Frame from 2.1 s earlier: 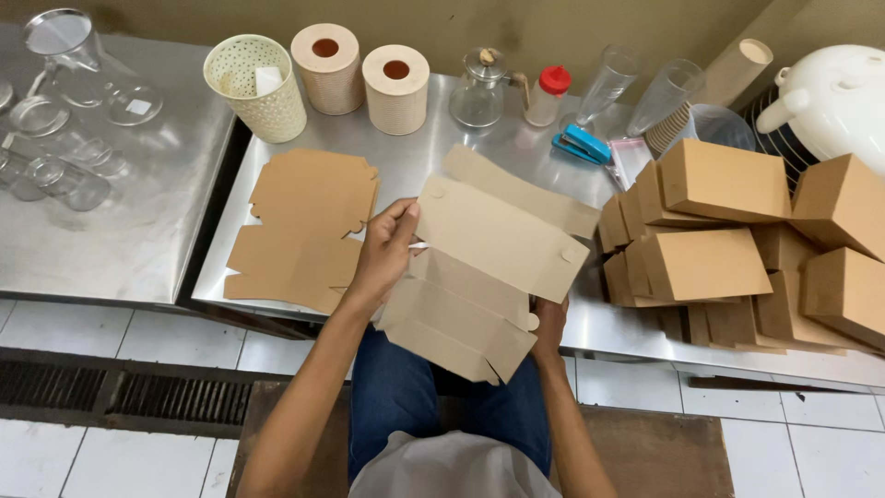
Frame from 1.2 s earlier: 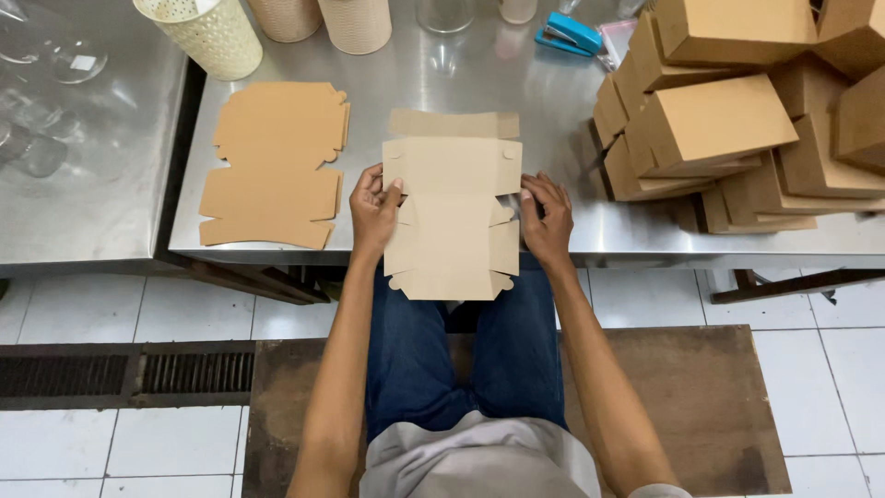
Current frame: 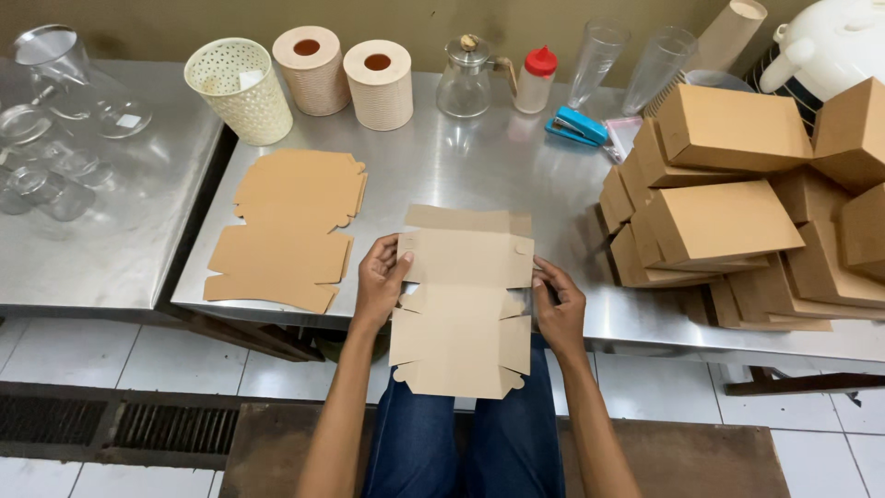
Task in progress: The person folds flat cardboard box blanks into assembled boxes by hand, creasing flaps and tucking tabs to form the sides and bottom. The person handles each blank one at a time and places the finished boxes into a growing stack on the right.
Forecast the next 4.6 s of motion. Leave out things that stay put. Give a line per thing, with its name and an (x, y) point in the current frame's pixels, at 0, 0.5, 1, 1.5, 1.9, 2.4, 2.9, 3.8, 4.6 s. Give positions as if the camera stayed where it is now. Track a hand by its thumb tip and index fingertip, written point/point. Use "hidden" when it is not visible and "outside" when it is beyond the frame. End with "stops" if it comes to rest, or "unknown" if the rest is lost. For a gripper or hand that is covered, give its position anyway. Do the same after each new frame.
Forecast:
brown cardboard box blank: (465, 299) (466, 292) (477, 261) (476, 277) (475, 273) (474, 266) (471, 281) (471, 266) (476, 273)
left hand: (412, 254)/(408, 234) (415, 248)/(409, 232) (444, 190)/(437, 162) (454, 213)/(463, 207) (466, 227)/(469, 204) (476, 247)/(468, 211) (468, 252)/(466, 220) (472, 250)/(468, 212) (446, 226)/(453, 209)
right hand: (538, 281)/(534, 258) (525, 246)/(522, 236) (526, 208)/(523, 203) (531, 214)/(529, 208) (527, 221)/(527, 207) (510, 212)/(501, 191) (462, 236)/(468, 210) (465, 231)/(471, 210) (482, 225)/(477, 212)

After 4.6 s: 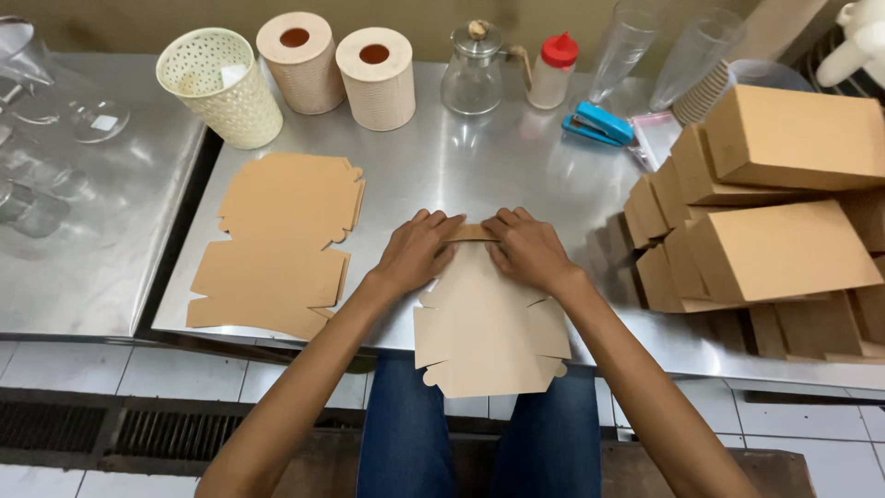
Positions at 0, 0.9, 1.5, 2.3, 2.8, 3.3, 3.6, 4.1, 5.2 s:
brown cardboard box blank: (487, 302) (472, 222) (469, 245) (465, 237) stops
left hand: (452, 248)/(460, 228) (452, 272)/(473, 262) (455, 327)/(460, 314) (436, 298)/(440, 292) (462, 335)/(476, 306) (476, 342)/(480, 305) (474, 338)/(479, 304) (476, 337)/(479, 304) (464, 384)/(468, 315)
right hand: (493, 248)/(488, 232) (519, 272)/(504, 262) (506, 326)/(502, 321) (518, 287)/(522, 282) (510, 280)/(521, 258) (497, 337)/(483, 305) (501, 333)/(483, 302) (490, 336)/(483, 299) (471, 358)/(470, 313)

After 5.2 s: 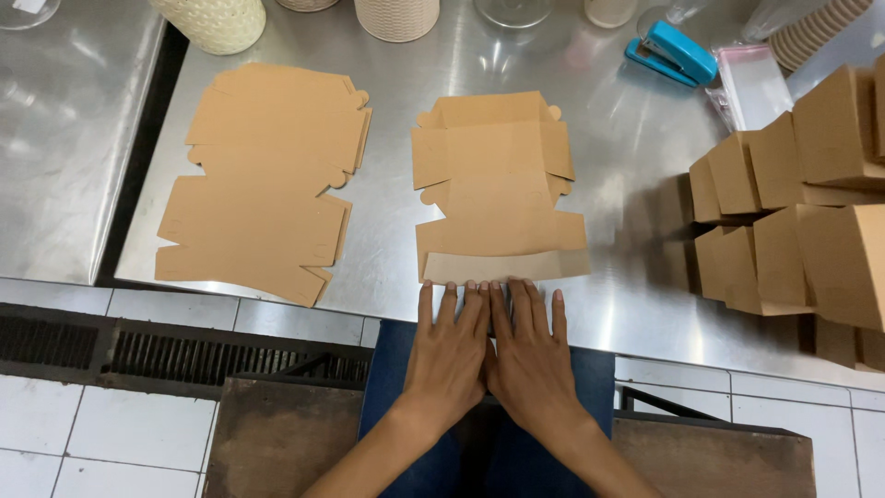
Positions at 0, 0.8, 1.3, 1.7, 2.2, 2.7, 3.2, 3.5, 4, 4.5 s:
brown cardboard box blank: (495, 191) (497, 190) (501, 198) (502, 193) (499, 191) (501, 190) (499, 193) (608, 325) (529, 413) (517, 329)
left hand: (477, 363)/(490, 289) (478, 333)/(489, 285) (508, 371)/(519, 281) (501, 370)/(516, 280) (516, 318)/(526, 278) (508, 332)/(518, 277) (485, 288)/(484, 279) (539, 380)/(572, 365) (481, 296)/(515, 278) (486, 240)/(498, 227)
right hand: (490, 337)/(493, 287) (497, 339)/(494, 283) (519, 336)/(526, 289) (520, 326)/(527, 283) (531, 332)/(531, 280) (524, 323)/(526, 281) (591, 329)/(625, 279) (637, 358)/(721, 304) (613, 367)/(605, 341) (575, 277)/(587, 235)

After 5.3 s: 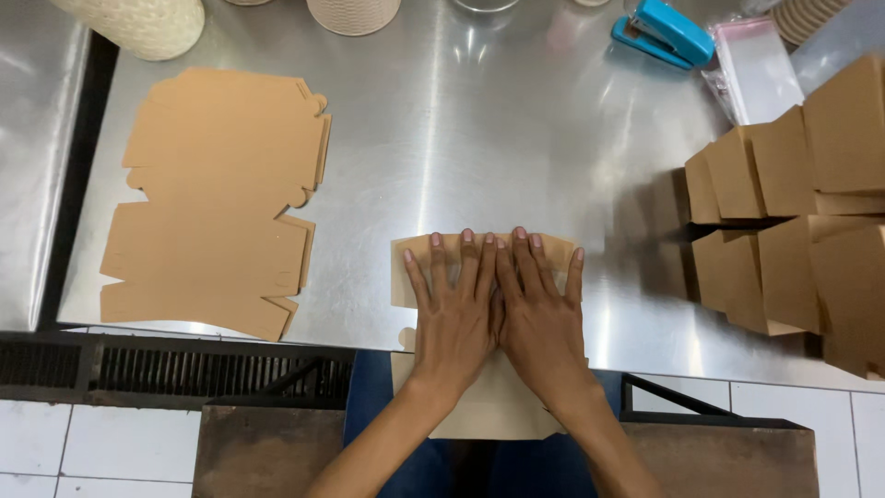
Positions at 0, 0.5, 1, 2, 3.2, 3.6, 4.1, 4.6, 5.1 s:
brown cardboard box blank: (492, 346) (493, 337) (497, 347) (496, 333) (491, 323) (490, 332) stops
left hand: (496, 295)/(491, 238) (484, 293)/(491, 235) (510, 286)/(498, 235) (505, 229)/(534, 193) (509, 237)/(526, 211) (510, 244)/(528, 219) (517, 246)/(530, 227) (517, 243)/(528, 222) (519, 233)/(524, 218)
right hand: (510, 294)/(496, 241) (519, 284)/(500, 232) (524, 293)/(512, 237) (564, 241)/(543, 225) (540, 259)/(557, 195) (572, 235)/(562, 197) (534, 256)/(538, 216) stops

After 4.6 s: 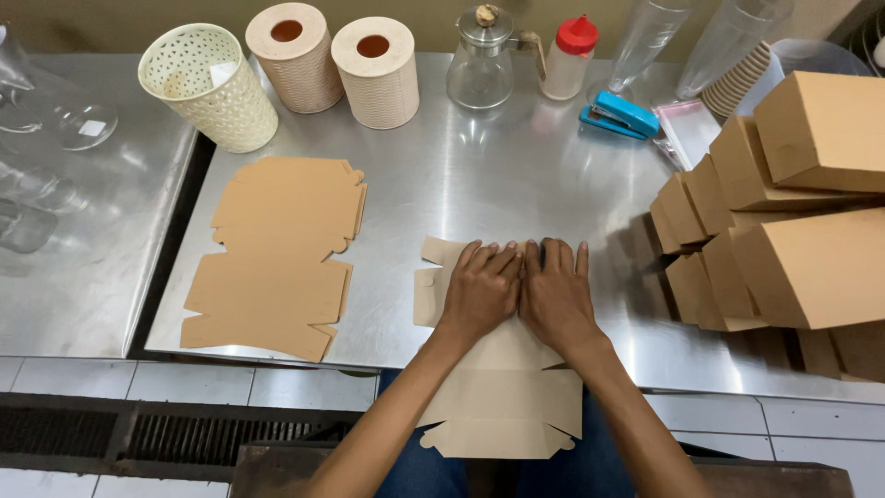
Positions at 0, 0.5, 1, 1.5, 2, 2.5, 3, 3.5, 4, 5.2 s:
left hand: (515, 272)/(523, 255) (517, 266)/(520, 254) (517, 269)/(520, 258) (513, 271)/(521, 259) (463, 284)/(452, 238) (436, 287)/(413, 259) (439, 288)/(442, 248) (441, 294)/(463, 262) (442, 292)/(464, 261) (472, 319)/(466, 256)

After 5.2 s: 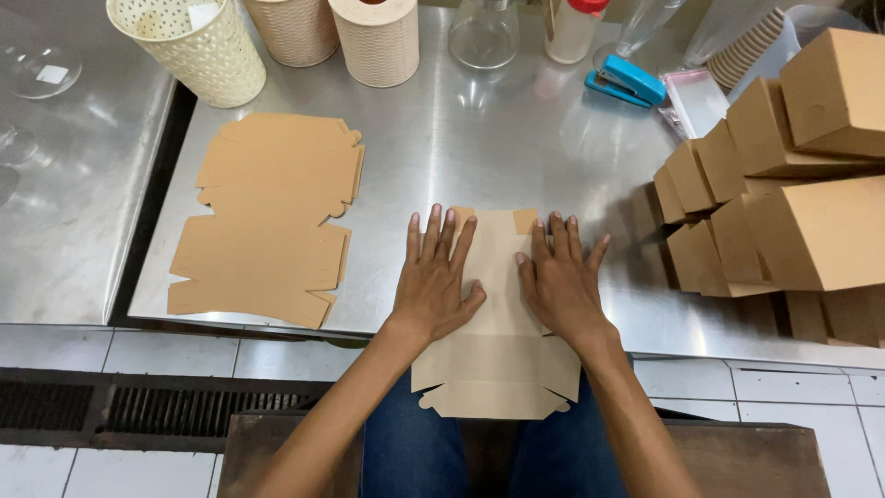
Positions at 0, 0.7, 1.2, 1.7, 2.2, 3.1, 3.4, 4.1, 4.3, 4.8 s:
brown cardboard box blank: (495, 315) (495, 316) (496, 315) (497, 314) (496, 312) (482, 237) (539, 135) (482, 228) stops
left hand: (478, 285)/(472, 221) (479, 251)/(458, 202) (462, 237)/(459, 196) (459, 235)/(453, 192) (471, 227)/(459, 211) (409, 134)/(407, 90) (406, 194)/(416, 217) (560, 340)/(558, 296) (570, 336)/(567, 293) (566, 329)/(568, 283)
right hand: (520, 255)/(537, 227) (526, 250)/(536, 218) (538, 237)/(540, 232) (525, 219)/(540, 221) (518, 226)/(536, 232) (592, 134)/(595, 119) (674, 131)/(693, 100) (576, 290)/(595, 267) (587, 290)/(585, 279) (584, 297)/(588, 273)

